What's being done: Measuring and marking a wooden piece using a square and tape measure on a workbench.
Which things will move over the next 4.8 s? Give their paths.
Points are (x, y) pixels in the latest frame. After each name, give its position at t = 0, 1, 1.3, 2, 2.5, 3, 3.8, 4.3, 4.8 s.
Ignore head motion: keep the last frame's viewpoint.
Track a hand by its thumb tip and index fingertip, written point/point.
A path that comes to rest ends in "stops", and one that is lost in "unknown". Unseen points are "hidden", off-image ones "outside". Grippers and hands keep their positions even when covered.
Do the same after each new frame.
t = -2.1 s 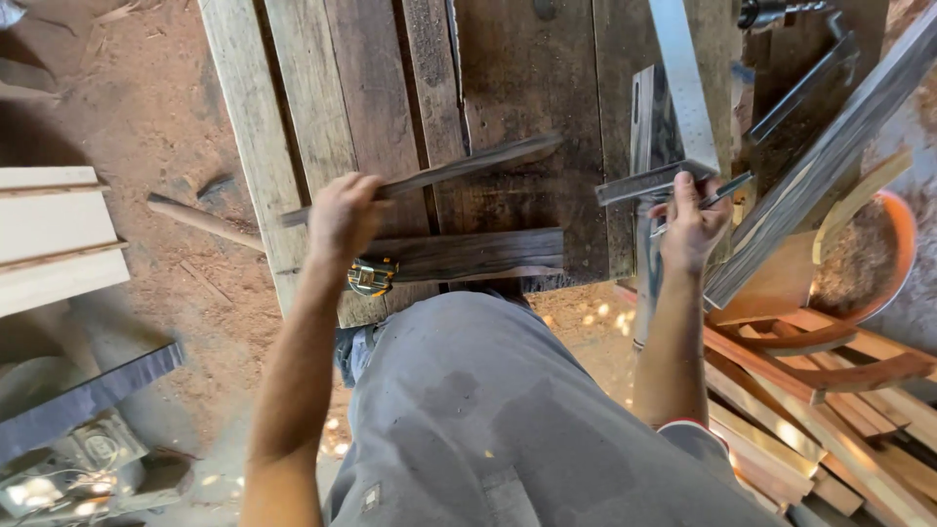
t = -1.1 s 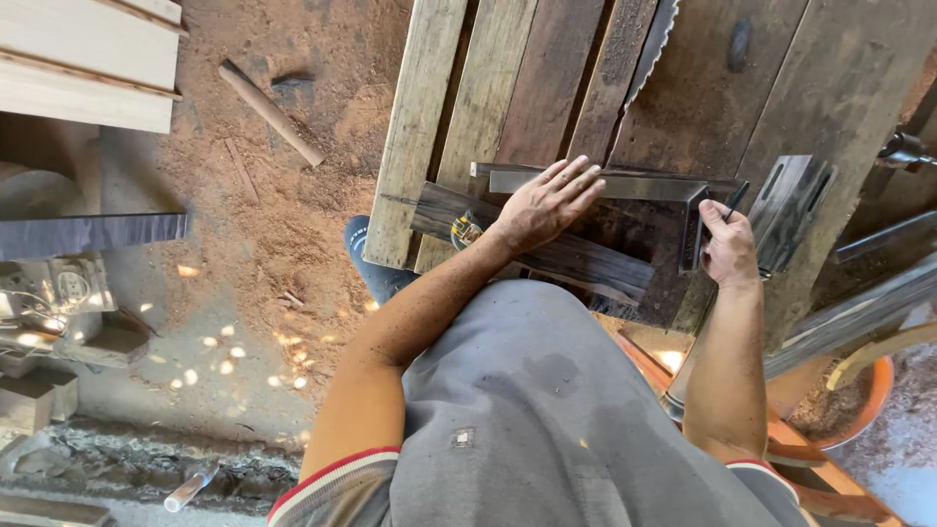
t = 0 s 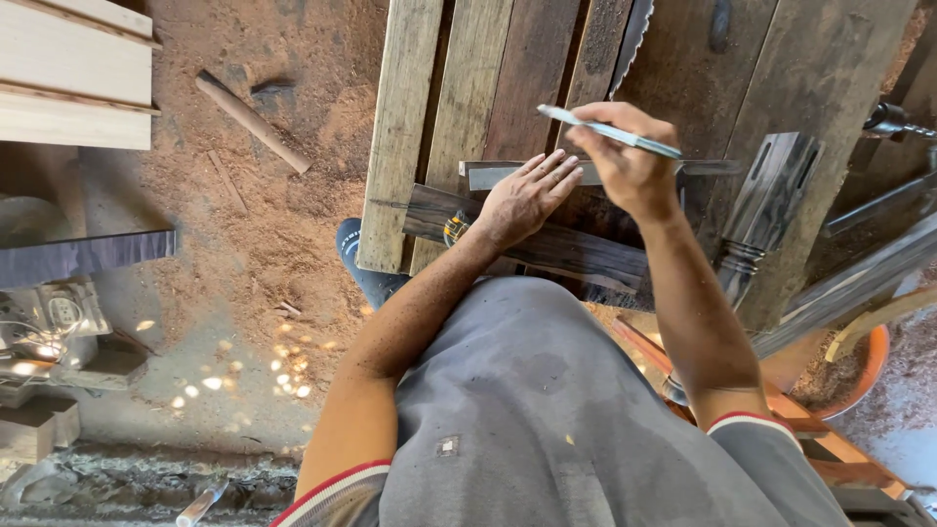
metal try square: (589, 174) (621, 171) (621, 171) (621, 170) (622, 170) (621, 168) (620, 167) (620, 174) (512, 104)
pen with dark cap: (609, 132) (530, 116) (527, 119) (517, 122) (491, 125) (457, 127) (673, 250) (682, 270) (627, 178)
left hand: (554, 196)/(577, 167) (542, 199)/(554, 189) (542, 198)/(555, 186) (545, 196)/(554, 182) (553, 190)/(564, 167) (560, 183)/(577, 154) (557, 189)/(581, 162) (561, 189)/(584, 161) (563, 200)/(575, 163)
right hand: (580, 121)/(578, 114) (500, 136)/(509, 133) (498, 136)/(507, 134) (490, 141)/(501, 138) (474, 145)/(498, 150) (451, 152)/(468, 145) (646, 255)/(698, 218) (691, 240)/(706, 234) (589, 183)/(584, 181)

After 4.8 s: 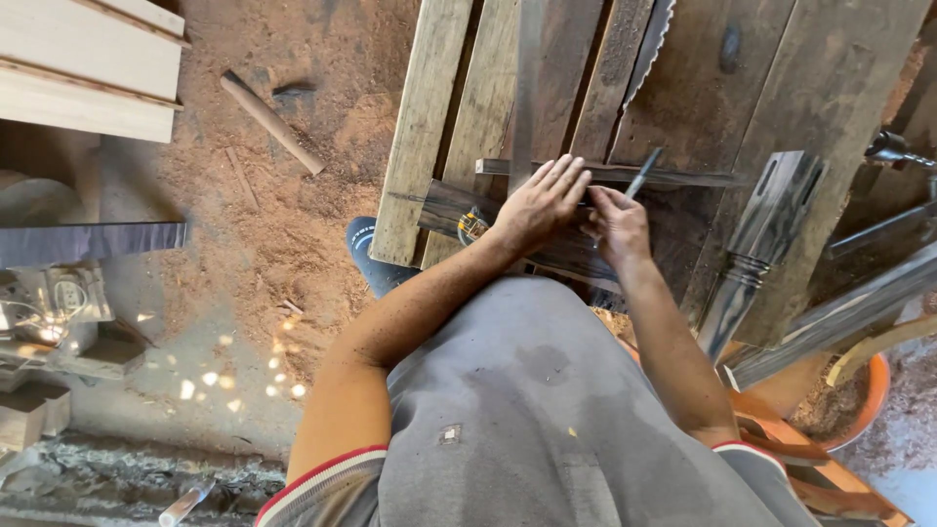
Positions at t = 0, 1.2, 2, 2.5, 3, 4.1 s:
metal try square: (524, 110) (501, 85) (501, 79) (502, 80) (515, 74) (523, 99)
pen with dark cap: (634, 186) (507, 117) (473, 121) (468, 117) (519, 131) (535, 160)
left hand: (571, 205)/(584, 169) (545, 208)/(552, 189) (538, 206)/(547, 188) (539, 208)/(548, 189) (549, 209)/(556, 192) (549, 216)/(554, 201)
right hand: (597, 190)/(591, 188) (489, 131)/(507, 141) (456, 144)/(478, 141) (454, 141)/(478, 131) (482, 122)/(491, 129) (496, 164)/(502, 161)

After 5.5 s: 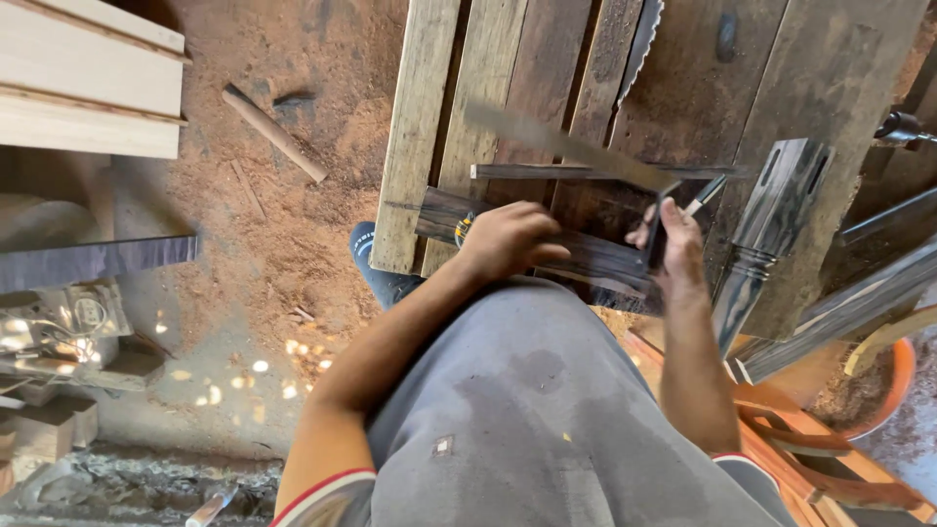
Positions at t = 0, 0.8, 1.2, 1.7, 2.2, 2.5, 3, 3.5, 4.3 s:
metal try square: (593, 155) (608, 181) (608, 181) (610, 181) (652, 166) (811, 269) (804, 244) (787, 225) (755, 219)
pen with dark cap: (698, 202) (714, 197) (707, 194) (707, 192) (748, 208) (846, 285) (793, 301) (781, 262) (684, 245)
yellow and black tape measure: (464, 230) (464, 230) (464, 230) (464, 230) (464, 230) (521, 235) (476, 110) (461, 108) (461, 108)
left hand: (560, 249)/(555, 227) (490, 187)/(496, 188) (487, 188)/(493, 185) (488, 188)/(493, 185) (504, 193)/(499, 181) (502, 257)/(514, 224) (461, 117)/(451, 84) (451, 243)/(457, 176) (442, 228)/(435, 209)
right hand: (679, 196)/(654, 212) (688, 198)/(676, 215) (681, 195)/(671, 212) (680, 193)/(671, 208) (722, 197)/(702, 214) (860, 266)/(826, 264) (783, 287)/(759, 311) (763, 259)/(763, 288) (658, 274)/(691, 254)

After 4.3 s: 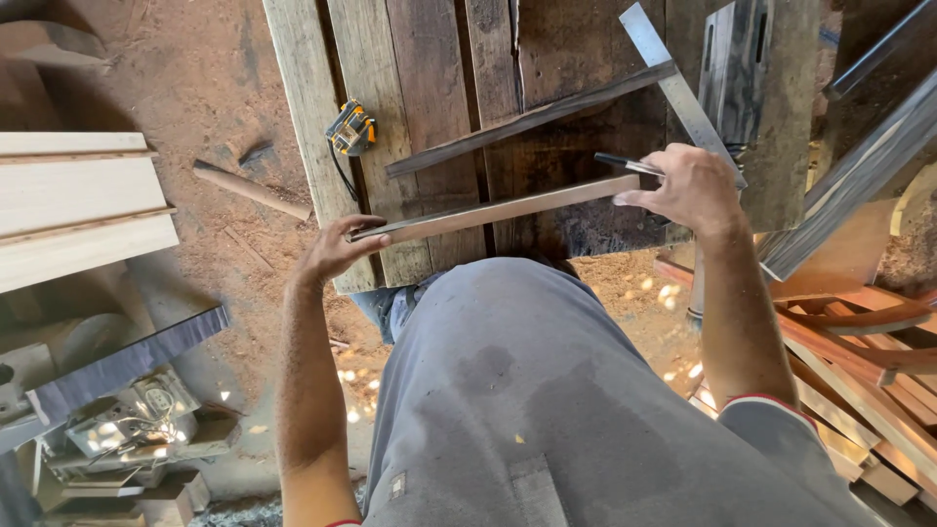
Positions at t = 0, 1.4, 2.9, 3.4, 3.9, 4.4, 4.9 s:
pen with dark cap: (637, 167) (569, 158) (627, 153) (623, 195) (599, 165) (679, 165) (621, 181)
narrow dark wooden slat: (533, 119) (534, 116) (468, 171) (496, 216) (476, 186) (480, 181) (479, 202)
wide dark wooden slat: (498, 211) (540, 149) (469, 183) (498, 228) (478, 197) (482, 197) (481, 213)
left hand: (386, 245)/(381, 225) (475, 196)/(442, 127) (379, 219)/(294, 189) (383, 253)/(365, 235) (365, 224)/(336, 194) (381, 225)/(324, 185) (366, 242)/(341, 214)
right hand: (620, 207)/(648, 173) (580, 141)/(574, 132) (589, 185)/(629, 135) (605, 208)/(609, 186) (577, 192)/(589, 157) (627, 187)/(680, 140) (592, 204)/(603, 171)

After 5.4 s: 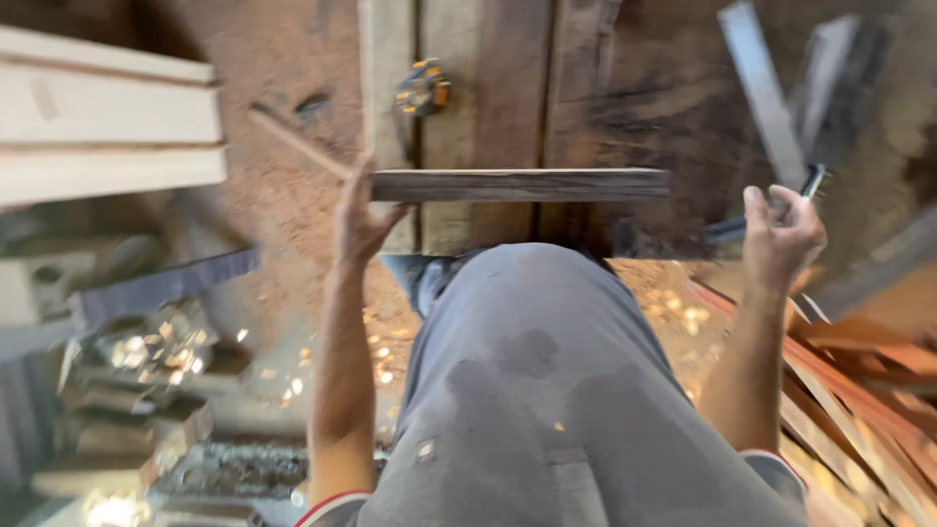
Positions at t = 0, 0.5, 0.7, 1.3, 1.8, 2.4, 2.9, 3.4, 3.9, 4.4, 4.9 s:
metal try square: (773, 124) (809, 139) (807, 157) (764, 227) (756, 292) (919, 246) (822, 206) (723, 173) (720, 174) (726, 182) (731, 181)
pen with dark cap: (807, 190) (845, 208) (829, 225) (813, 289) (828, 321) (849, 273) (782, 251) (681, 231) (689, 236) (772, 259) (745, 270)
narrow dark wooden slat: (520, 176) (530, 185) (535, 190) (499, 239) (499, 239) (566, 201) (548, 208) (574, 219) (558, 212) stops
wide dark wooden slat: (520, 189) (526, 194) (531, 200) (503, 243) (503, 243) (559, 209) (546, 217) (567, 227) (551, 222) stops
left hand: (414, 204)/(368, 155) (492, 223)/(487, 168) (502, 220)/(499, 174) outside (631, 326)/(652, 280) (601, 226)/(597, 184) (609, 234)/(604, 182) (635, 270)/(667, 195) (608, 259)/(660, 230) stops
right hand: (745, 195)/(764, 191) (787, 220)/(819, 223) (788, 224)/(813, 223) (771, 273)/(784, 271) (782, 297)/(810, 300) (792, 252)/(807, 249) (721, 259)/(743, 253) (640, 251)/(635, 244) (652, 246)/(643, 241) (762, 253)/(724, 254) (731, 254)/(732, 237)

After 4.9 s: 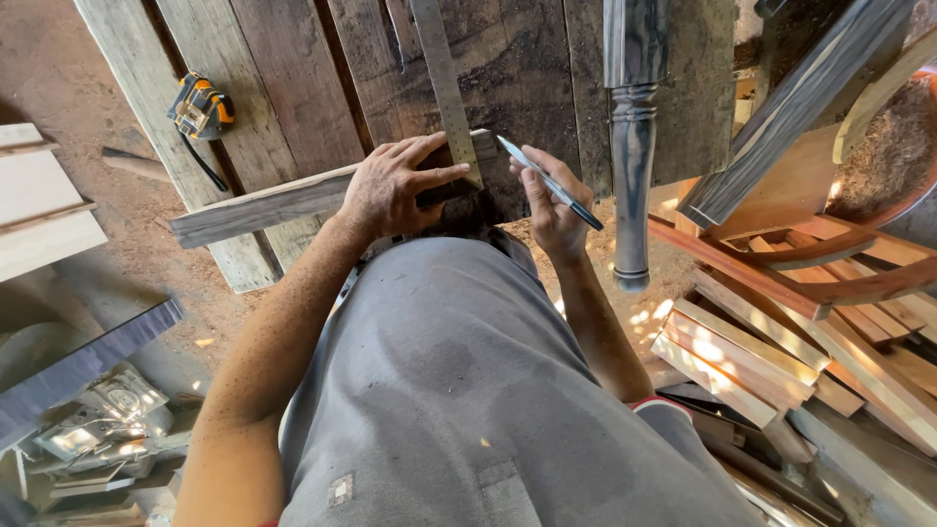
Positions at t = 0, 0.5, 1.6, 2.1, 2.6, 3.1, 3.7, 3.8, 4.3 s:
pen with dark cap: (549, 181) (528, 186) (521, 172) (530, 171) (521, 175) (550, 188) (564, 182) (565, 182) (554, 181)
left hand: (434, 204)/(468, 167) (433, 204)/(468, 167) (434, 207)/(467, 169) (434, 209)/(467, 169) (433, 209)/(466, 170) (433, 213)/(465, 171) (451, 208)/(482, 167) stops
right hand: (530, 169)/(526, 151) (504, 172)/(500, 158) (500, 158)/(495, 140) (512, 156)/(507, 140) (501, 163)/(493, 147) (526, 181)/(518, 171) (544, 168)/(537, 156) (544, 166)/(537, 156) (531, 167)/(525, 154)

